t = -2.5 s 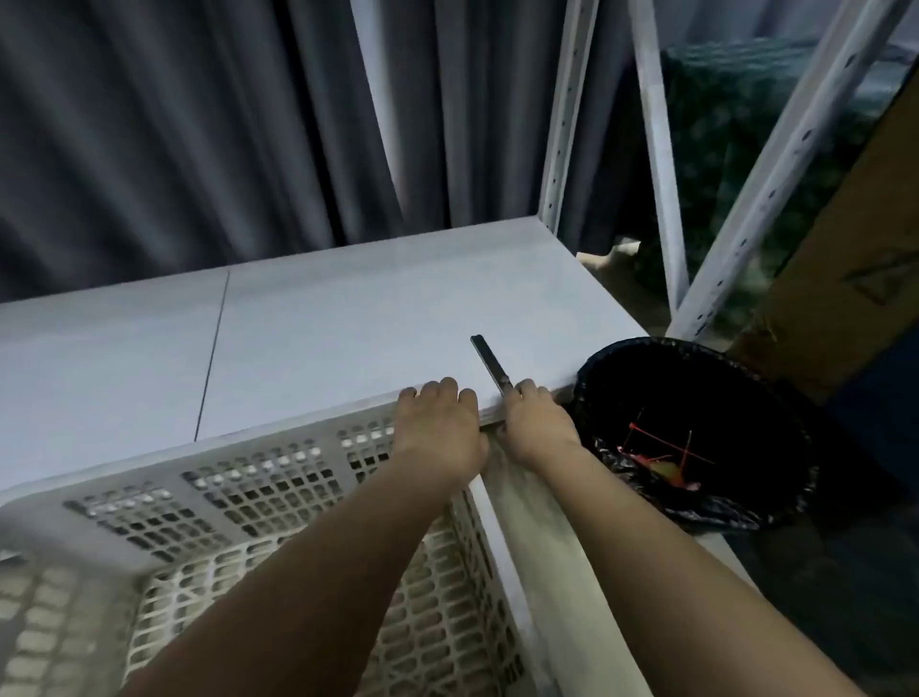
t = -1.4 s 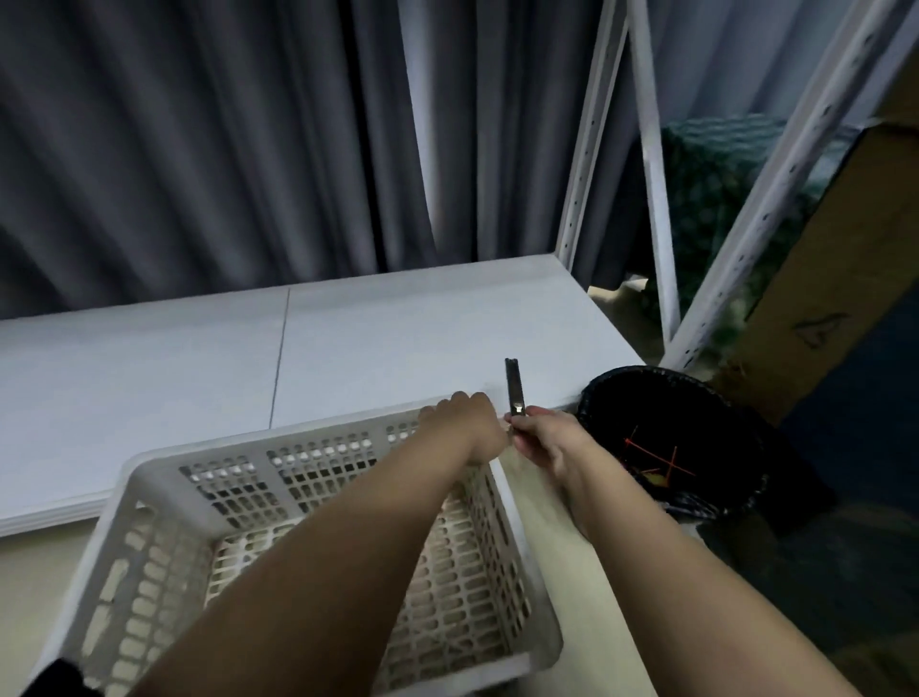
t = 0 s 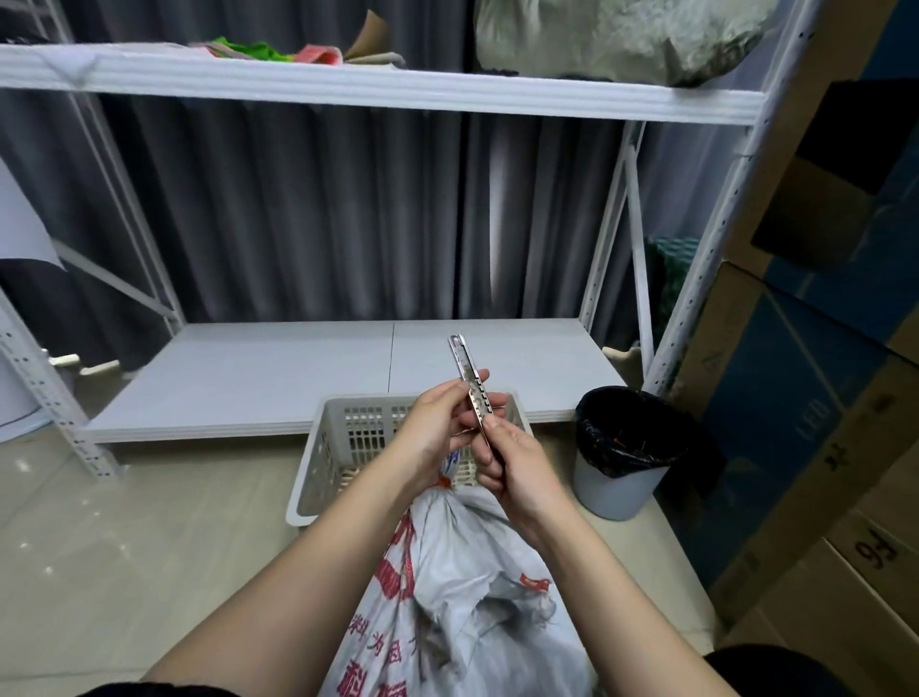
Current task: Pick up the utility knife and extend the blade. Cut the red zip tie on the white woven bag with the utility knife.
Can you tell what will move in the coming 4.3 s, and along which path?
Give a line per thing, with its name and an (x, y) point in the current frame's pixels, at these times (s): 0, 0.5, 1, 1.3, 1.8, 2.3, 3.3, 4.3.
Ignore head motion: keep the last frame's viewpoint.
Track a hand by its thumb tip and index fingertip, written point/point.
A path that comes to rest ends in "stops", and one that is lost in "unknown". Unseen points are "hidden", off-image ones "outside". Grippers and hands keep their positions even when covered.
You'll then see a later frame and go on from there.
metal utility knife: (474, 391) (474, 405) (473, 422) (470, 419) (478, 424) (471, 442) (515, 465) (500, 468)
white woven bag with red print: (459, 596) (459, 596) (459, 596) (459, 596) (459, 596) (459, 596) (448, 604) (431, 589)
left hand: (468, 380)/(493, 373) (471, 389)/(496, 385) (465, 384)/(496, 384) (464, 395)/(494, 391) (469, 396)/(501, 392) (464, 400)/(495, 411) (443, 476)/(380, 457) (452, 464)/(439, 478)
right hand: (483, 416)/(461, 422) (478, 414)/(465, 426) (478, 416)/(445, 429) (473, 422)/(457, 440) (483, 419)/(465, 462) (481, 434)/(440, 444) (491, 491)/(499, 485) (454, 506)/(483, 476)

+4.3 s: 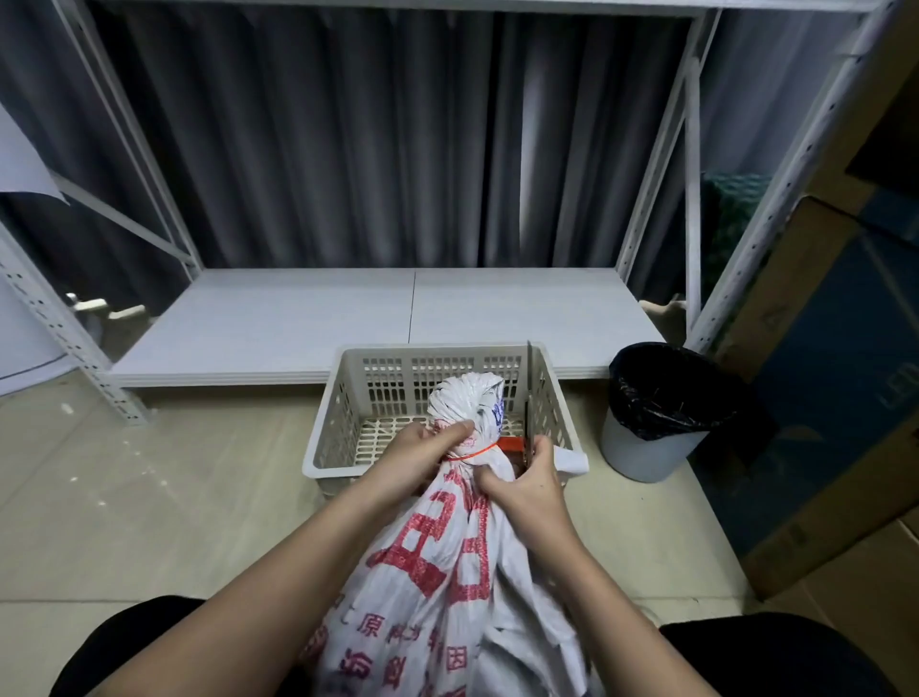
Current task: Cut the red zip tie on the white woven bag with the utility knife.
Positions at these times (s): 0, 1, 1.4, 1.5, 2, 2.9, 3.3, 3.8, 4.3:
metal utility knife: (528, 431) (524, 443) (541, 465) (557, 437) (487, 501) (468, 529) (470, 527) (465, 512) (464, 485)
white woven bag with red print: (448, 568) (432, 540) (432, 537) (433, 542) (425, 551) stops
left hand: (474, 426)/(459, 439) (463, 423)/(476, 444) (454, 410)/(456, 438) (452, 409)/(455, 436) (448, 413)/(449, 435) (441, 414)/(451, 427) (446, 412)/(467, 435) (446, 404)/(441, 421) (442, 414)/(448, 433)
right hand: (476, 470)/(509, 439) (462, 479)/(497, 459) (515, 461)/(526, 460) (543, 458)/(525, 455) (481, 491)/(460, 492) (465, 541)/(453, 539) (456, 530)/(448, 531) (450, 526)/(447, 525) (448, 479)/(462, 521)

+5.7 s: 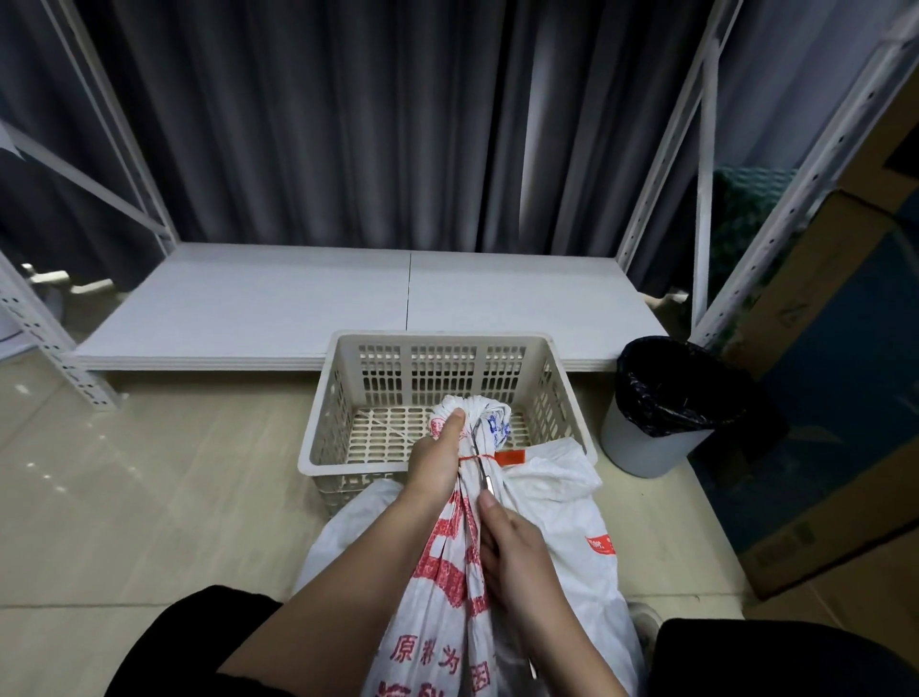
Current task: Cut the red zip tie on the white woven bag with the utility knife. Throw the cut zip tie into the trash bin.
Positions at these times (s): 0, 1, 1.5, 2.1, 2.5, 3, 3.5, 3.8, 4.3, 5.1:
metal utility knife: (488, 489) (489, 490) (539, 464) (555, 430) (559, 430) (610, 358) (762, 334) (776, 396) (765, 403) (674, 432)
white woven bag with red print: (462, 575) (461, 579) (465, 566) (466, 554) (475, 553) (495, 526) (495, 526) (495, 526) (495, 526) (492, 536)
red zip tie: (497, 457) (497, 457) (497, 457) (526, 445) (543, 457) (569, 345) (727, 305) (714, 353) (722, 348) hidden
left hand: (457, 410)/(459, 437) (463, 413)/(473, 444) (445, 405)/(463, 444) (426, 420)/(478, 445) (452, 413)/(488, 434) (467, 360)/(475, 370) (627, 326)/(630, 343) (662, 361)/(667, 382) (685, 359)/(690, 371) (592, 449)/(560, 411)
right hand: (474, 489)/(453, 526) (481, 495)/(456, 533) (523, 459)/(551, 512) (535, 436)/(530, 438) (534, 436)/(540, 446) (581, 342)/(578, 342) (741, 316)/(722, 317) (759, 370)/(745, 376) (763, 390)/(755, 376) (645, 442)/(667, 447)

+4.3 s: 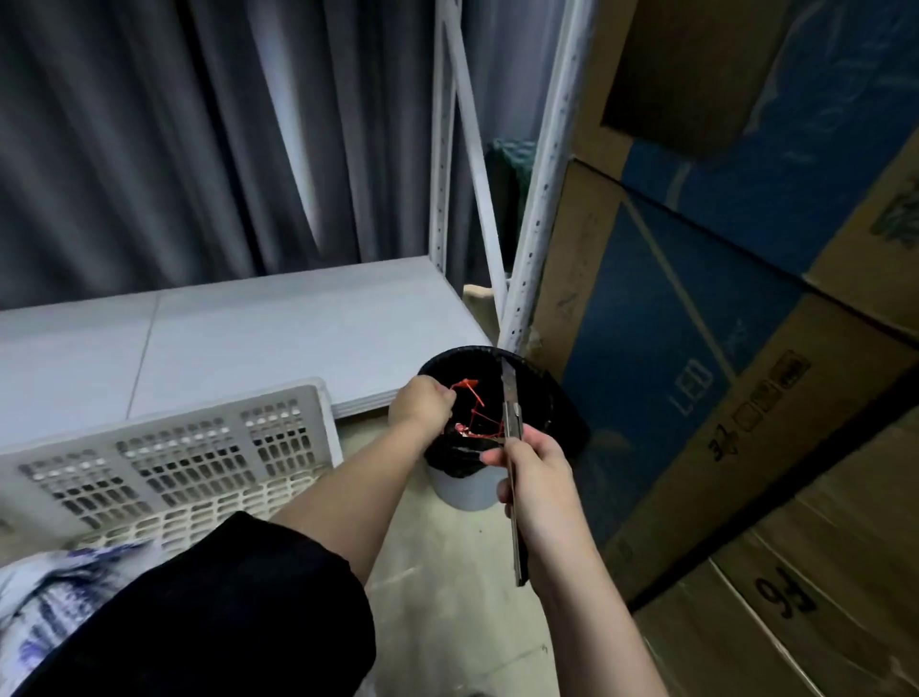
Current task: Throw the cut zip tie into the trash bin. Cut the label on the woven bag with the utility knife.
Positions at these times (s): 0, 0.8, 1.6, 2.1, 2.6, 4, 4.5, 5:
metal utility knife: (514, 460) (371, 567) (18, 451) outside outside outside outside outside
white woven bag with red print: (57, 604) outside outside outside outside outside outside outside
left hand: (451, 395)/(457, 411) (215, 663)/(194, 581) outside outside outside outside outside outside
right hand: (509, 443)/(501, 422) (332, 595)/(362, 598) outside outside outside outside outside outside

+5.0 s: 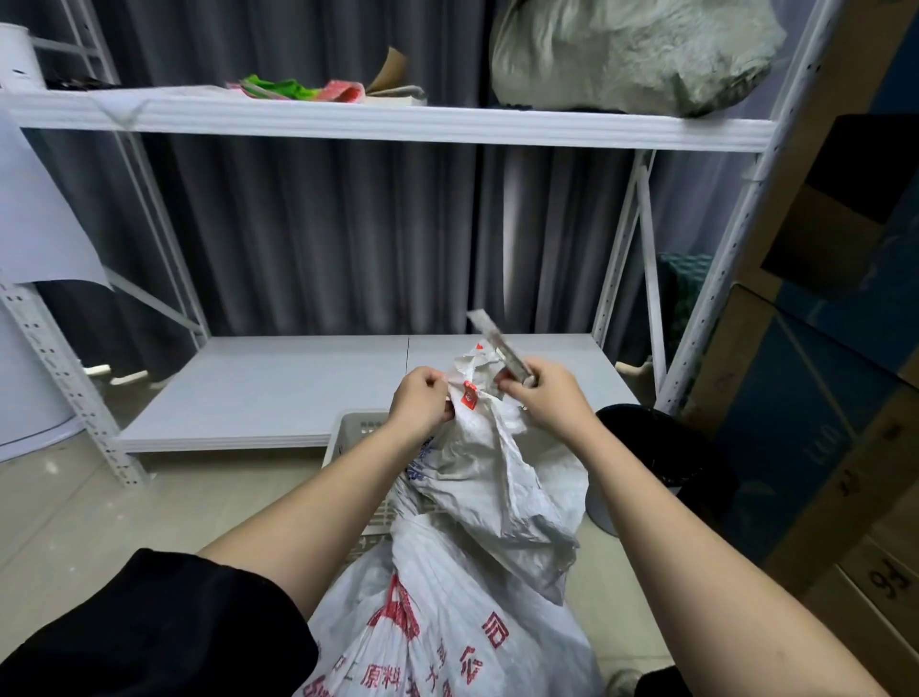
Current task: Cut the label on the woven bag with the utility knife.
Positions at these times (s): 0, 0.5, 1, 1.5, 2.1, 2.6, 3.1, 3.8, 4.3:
metal utility knife: (514, 362) (508, 399) (526, 384) (523, 377) (547, 390) (517, 425) (507, 423) (543, 424) (616, 441)
white woven bag with red print: (462, 553) (459, 564) (467, 561) (475, 559) (469, 560) (469, 564) (470, 566) (473, 557) (495, 563)
left hand: (439, 381)/(451, 383) (479, 394)/(469, 392) (448, 383)/(454, 380) (453, 378)/(445, 386) (460, 387)/(450, 394) (464, 382)/(452, 389) (482, 386)/(470, 394) (466, 376)/(456, 385) (541, 451)/(538, 442)
right hand: (501, 382)/(498, 383) (465, 395)/(474, 401) (510, 390)/(520, 403) (508, 382)/(521, 399) (542, 399)/(543, 424) (524, 436)/(525, 450) (528, 433)/(522, 438) (553, 431)/(558, 439) (603, 414)/(594, 411)

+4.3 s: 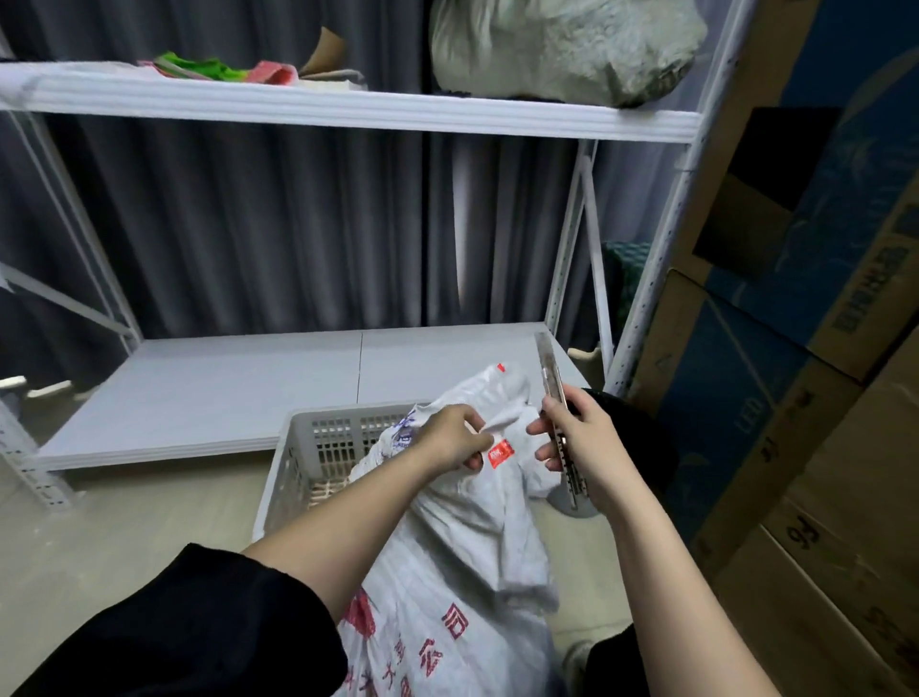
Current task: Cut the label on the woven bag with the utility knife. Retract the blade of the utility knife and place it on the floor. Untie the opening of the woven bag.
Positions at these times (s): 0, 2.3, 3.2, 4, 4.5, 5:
metal utility knife: (559, 424) (568, 572) hidden hidden hidden hidden
white woven bag with red print: (452, 553) (396, 544) (419, 572) (404, 566) (419, 550) (421, 542)

